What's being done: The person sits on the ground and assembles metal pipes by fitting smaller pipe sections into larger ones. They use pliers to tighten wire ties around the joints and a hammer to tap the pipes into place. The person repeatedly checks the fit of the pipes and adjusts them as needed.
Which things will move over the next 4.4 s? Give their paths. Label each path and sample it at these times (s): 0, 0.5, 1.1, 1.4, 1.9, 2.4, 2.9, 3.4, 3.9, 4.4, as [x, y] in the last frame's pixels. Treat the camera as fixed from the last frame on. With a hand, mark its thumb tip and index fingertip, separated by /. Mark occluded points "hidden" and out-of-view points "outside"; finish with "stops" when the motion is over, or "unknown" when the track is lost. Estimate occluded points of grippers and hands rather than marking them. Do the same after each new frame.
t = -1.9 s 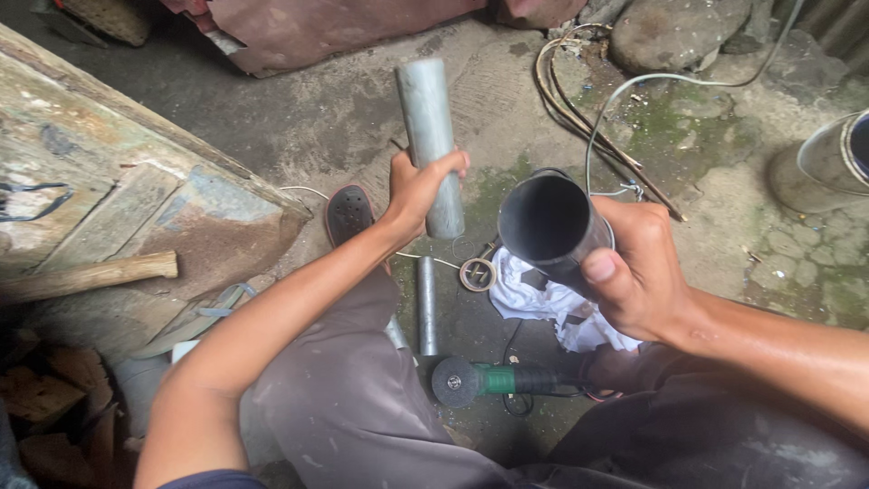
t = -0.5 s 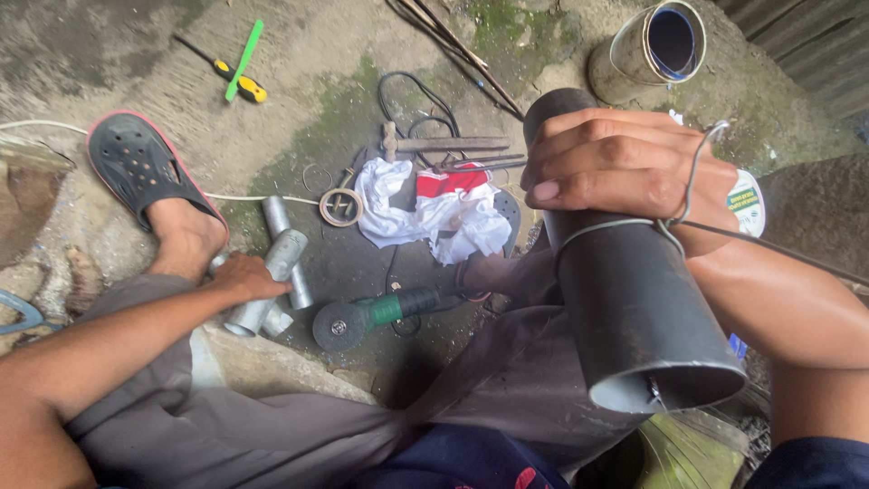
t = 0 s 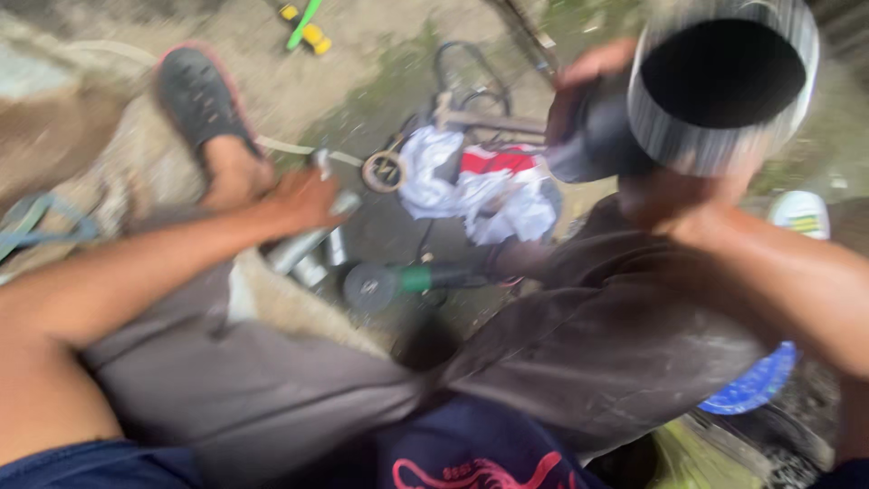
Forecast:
dark metal pipe with wire tie: [672, 109] [347, 164] [276, 234] [310, 193] [353, 197] [358, 205] [351, 213] [348, 204] [346, 192] [348, 206]
wide galvanized pipe: [310, 234] [348, 288] stops
long steel pincers: [526, 143] [526, 143] [526, 143] [505, 120] [546, 117] hidden hidden [493, 125] [469, 123] [484, 124]
left hand: [350, 222]/[335, 187] [336, 92]/[338, 84] [263, 232]/[226, 204] [321, 186]/[291, 165] [389, 193]/[369, 161] [377, 205]/[378, 167] [373, 212]/[370, 181] [383, 216]/[381, 181] [382, 215]/[385, 180] [383, 224]/[384, 195]
right hand: [691, 163]/[577, 99] [416, 123]/[438, 126] [529, 150]/[525, 143] [523, 162]/[529, 152] [572, 127]/[575, 112] [610, 160]/[576, 103] [601, 184]/[575, 133] [551, 141]/[501, 86] [546, 134]/[516, 114] [551, 156]/[522, 119]

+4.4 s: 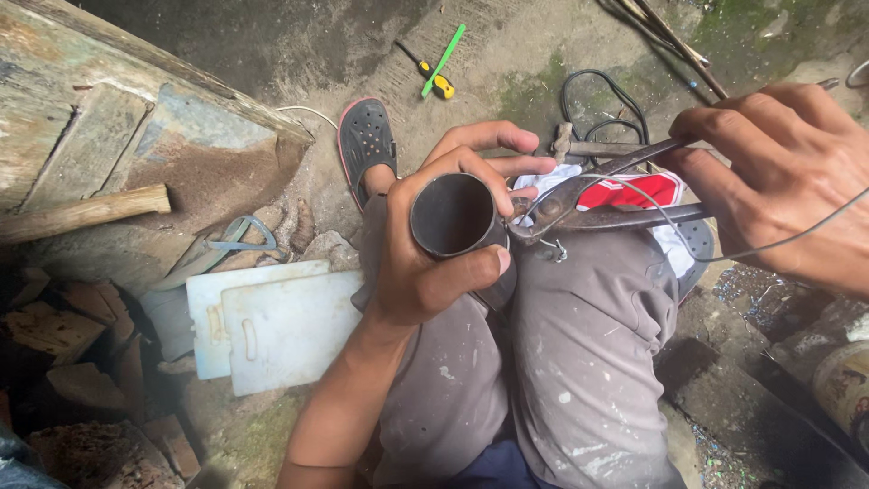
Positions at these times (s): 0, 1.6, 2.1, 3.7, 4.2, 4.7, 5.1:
dark metal pipe with wire tie: [464, 234] [465, 235] [470, 242] [331, 194] [485, 173] [590, 158] [822, 330]
long steel pincers: [611, 197] [683, 196] [727, 173] [614, 112] [629, 121] [646, 131] [662, 141]
left hand: [494, 256]/[500, 226] [522, 243]/[489, 214] [522, 256]/[484, 227] [399, 201]/[373, 178] unknown
right hand: [706, 194]/[673, 151] [729, 141]/[771, 143] [742, 111]/[778, 107] [657, 166]/[669, 168] [638, 142]/[650, 115] [573, 128]/[574, 132] [706, 203]/[707, 185]

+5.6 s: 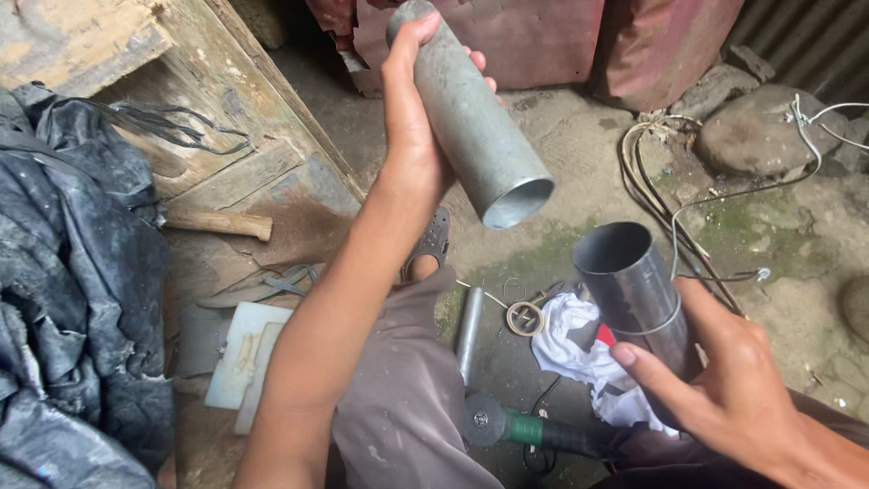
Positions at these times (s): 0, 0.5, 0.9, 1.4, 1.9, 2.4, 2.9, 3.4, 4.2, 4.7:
dark metal pipe with wire tie: [641, 315] [585, 280] [595, 272] [590, 271] [600, 245] [611, 238] [622, 240] [636, 221] [627, 265] [536, 247]
wide galvanized pipe: [468, 115] [461, 123] [434, 107] [435, 114] [460, 114] [495, 135] [506, 135] [482, 127] [463, 343] [461, 362]
left hand: [427, 15]/[463, 47] [384, 20]/[434, 38] [375, 14]/[426, 19] [391, 18]/[426, 35] [442, 20]/[445, 39] [499, 67]/[499, 86] [502, 73]/[496, 92] [468, 81]/[451, 96] [499, 326]/[481, 282] [535, 288]/[552, 243]
right hand: [616, 346]/[644, 308] [572, 324]/[605, 246] [579, 305]/[604, 233] [579, 306]/[603, 226] [601, 291]/[643, 207] [614, 288]/[666, 230] [617, 284]/[675, 261] [620, 268]/[667, 243] [577, 290]/[610, 223] unknown

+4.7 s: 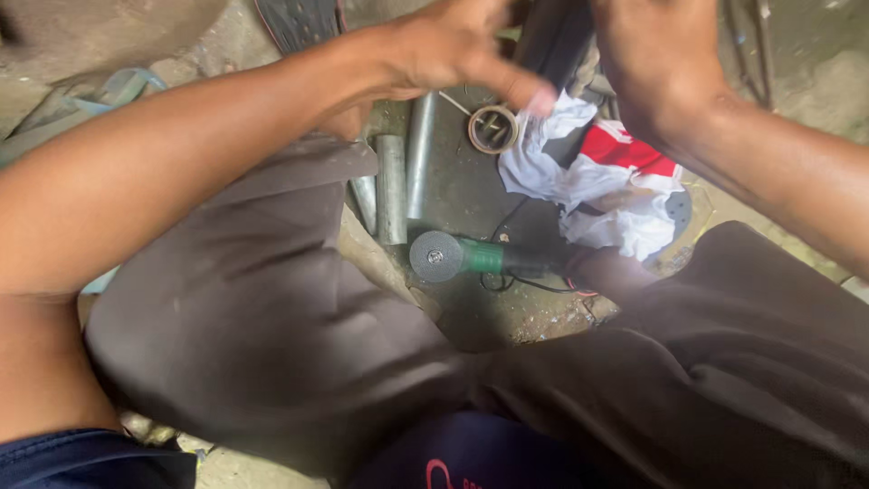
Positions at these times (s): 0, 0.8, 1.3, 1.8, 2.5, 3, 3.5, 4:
dark metal pipe with wire tie: [531, 31] outside outside outside [428, 6] outside stops
wooden-handled hammer: hidden [646, 96] [649, 97] [579, 37] outside outside outside outside
left hand: [518, 115]/[555, 19] [456, 23]/[450, 24] [453, 15]/[447, 32] [454, 22]/[445, 39] [451, 28]/[446, 43] stops

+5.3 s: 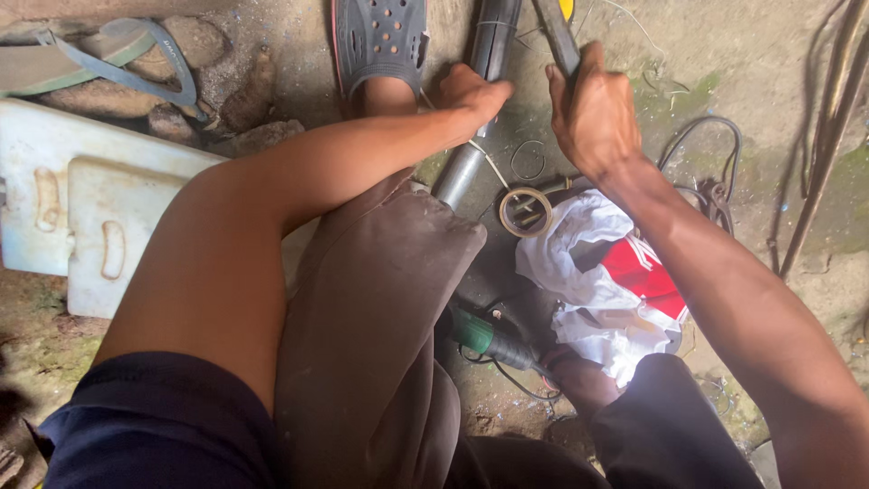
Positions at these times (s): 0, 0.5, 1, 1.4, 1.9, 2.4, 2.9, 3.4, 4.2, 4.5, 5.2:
dark metal pipe with wire tie: [492, 48] [491, 46] [489, 47] [489, 47] [491, 49] [490, 48] [495, 51] [496, 51] [493, 61] [512, 60] [652, 276]
wooden-handled hammer: [559, 38] [562, 39] [564, 61] [570, 65] [563, 56] [551, 52] [600, 53] [581, 80] [700, 246] [701, 243] [742, 274]
left hand: [508, 84]/[494, 99] [510, 85]/[495, 100] [508, 84]/[494, 98] [509, 84]/[494, 98] [508, 86]/[493, 99] [509, 86]/[494, 97] [508, 91]/[493, 104] [514, 93]/[500, 102] [511, 100]/[496, 104] [529, 104]/[516, 103] [659, 274]/[678, 210]
right hand: [552, 68]/[581, 65] [552, 69]/[587, 62] [563, 106]/[589, 108] [570, 110]/[597, 113] [559, 93]/[584, 97] [547, 89]/[573, 93] [577, 65]/[599, 59] [581, 129]/[608, 123] [693, 274]/[716, 278] [696, 275]/[724, 274] [604, 265]/[712, 180]

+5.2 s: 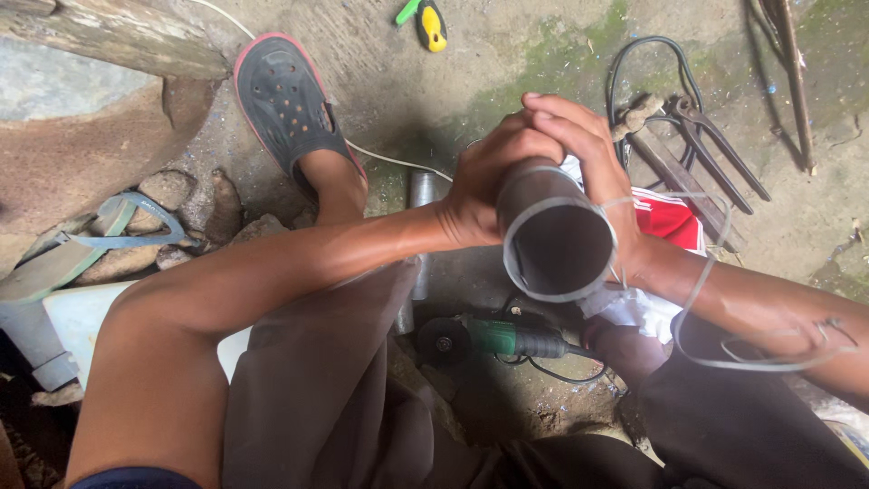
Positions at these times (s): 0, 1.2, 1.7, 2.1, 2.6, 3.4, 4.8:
dark metal pipe with wire tie: [550, 228] [555, 139] [555, 171] [530, 188] [554, 191] [558, 191] outside
left hand: [561, 222]/[551, 155] [557, 211]/[552, 131] [452, 191]/[439, 162] [424, 191]/[407, 179] [411, 255]/[418, 256] [381, 285]/[417, 279] unknown
right hand: [504, 236]/[545, 123] [501, 203]/[530, 113] [541, 166]/[544, 164] [515, 197]/[524, 178] [533, 206]/[545, 179] [534, 209]/[547, 183] outside

